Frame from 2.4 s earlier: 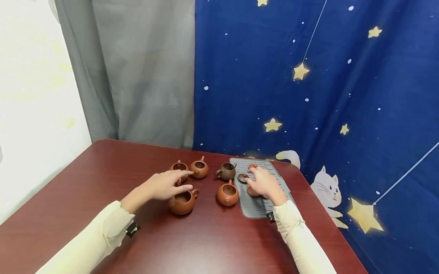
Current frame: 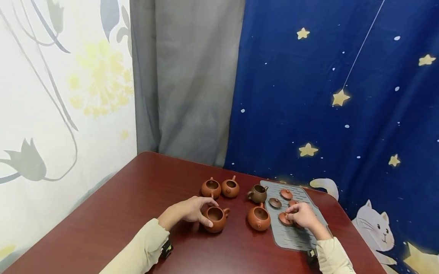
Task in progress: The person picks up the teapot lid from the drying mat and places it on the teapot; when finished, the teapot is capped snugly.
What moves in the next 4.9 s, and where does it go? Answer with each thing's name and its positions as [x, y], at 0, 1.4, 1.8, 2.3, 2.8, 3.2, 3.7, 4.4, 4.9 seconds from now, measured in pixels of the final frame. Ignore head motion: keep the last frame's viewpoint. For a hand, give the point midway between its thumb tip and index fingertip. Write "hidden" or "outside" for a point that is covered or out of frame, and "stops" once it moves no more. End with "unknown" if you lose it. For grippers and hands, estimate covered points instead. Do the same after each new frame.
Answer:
reddish-brown clay teapot lid: [285, 218] [252, 207] [242, 207] [230, 208] [224, 207] [221, 208] [218, 209] [214, 212] [213, 212]
right hand: [281, 216] [249, 206] [240, 206] [228, 206] [222, 205] [220, 206] [216, 208] [213, 211] [211, 212]

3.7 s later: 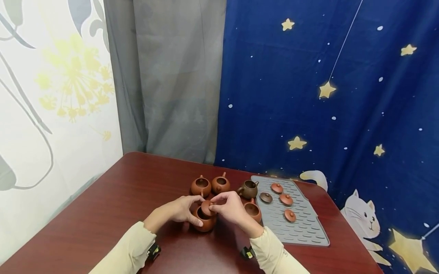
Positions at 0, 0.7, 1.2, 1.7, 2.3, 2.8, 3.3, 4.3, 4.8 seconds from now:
left hand: [200, 215] [201, 215] [201, 216] [201, 215] [201, 216] [201, 215] [201, 215] [202, 206] [199, 200]
right hand: [205, 206] [202, 210] [201, 211] [200, 211] [200, 211] [204, 210] [222, 207] [256, 196] [264, 198]

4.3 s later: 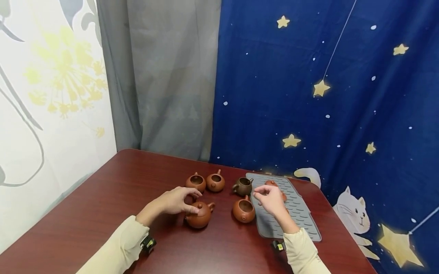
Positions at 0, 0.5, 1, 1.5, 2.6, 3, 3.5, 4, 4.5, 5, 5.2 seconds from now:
reddish-brown clay teapot lid: [283, 197] [283, 197] [283, 197] [283, 197] [279, 195] [279, 195] [278, 194] [270, 187] [257, 184] [246, 181] [243, 179]
left hand: [196, 203] [194, 198] [192, 185] [190, 180] stops
right hand: [250, 193] [258, 195] [269, 194] [274, 191] [277, 194] [277, 194] [274, 191] [267, 184] [254, 181] [243, 178] [240, 177]

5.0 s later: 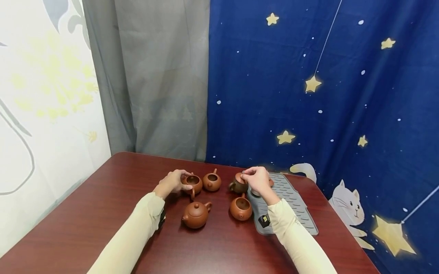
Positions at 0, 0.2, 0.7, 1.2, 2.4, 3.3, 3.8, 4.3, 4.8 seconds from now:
reddish-brown clay teapot lid: [241, 178] [238, 177] [229, 177] [222, 173] [205, 176] [197, 177] [192, 177] stops
right hand: [239, 176] [236, 175] [226, 174] [219, 171] [203, 174] [194, 176] [191, 177] stops

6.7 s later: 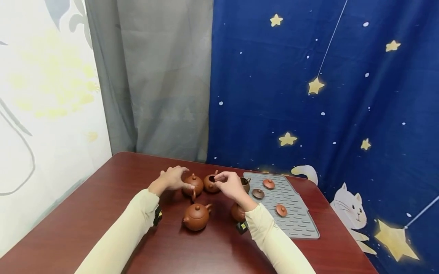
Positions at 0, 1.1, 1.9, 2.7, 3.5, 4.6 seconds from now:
left hand: [188, 180] [207, 180] stops
right hand: [210, 182] [240, 181] [256, 182] [266, 182] [265, 184] [265, 186]

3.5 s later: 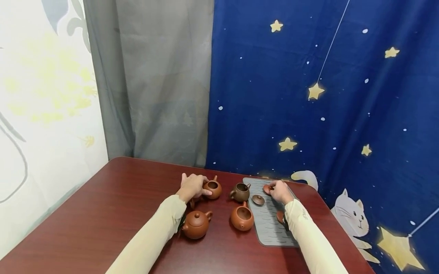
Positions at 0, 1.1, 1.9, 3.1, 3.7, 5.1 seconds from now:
reddish-brown clay teapot lid: [268, 189] [268, 191] [260, 187] [231, 181] [222, 181] [214, 182]
right hand: [265, 189] [266, 191] [258, 185] [228, 179] [220, 180] [212, 181]

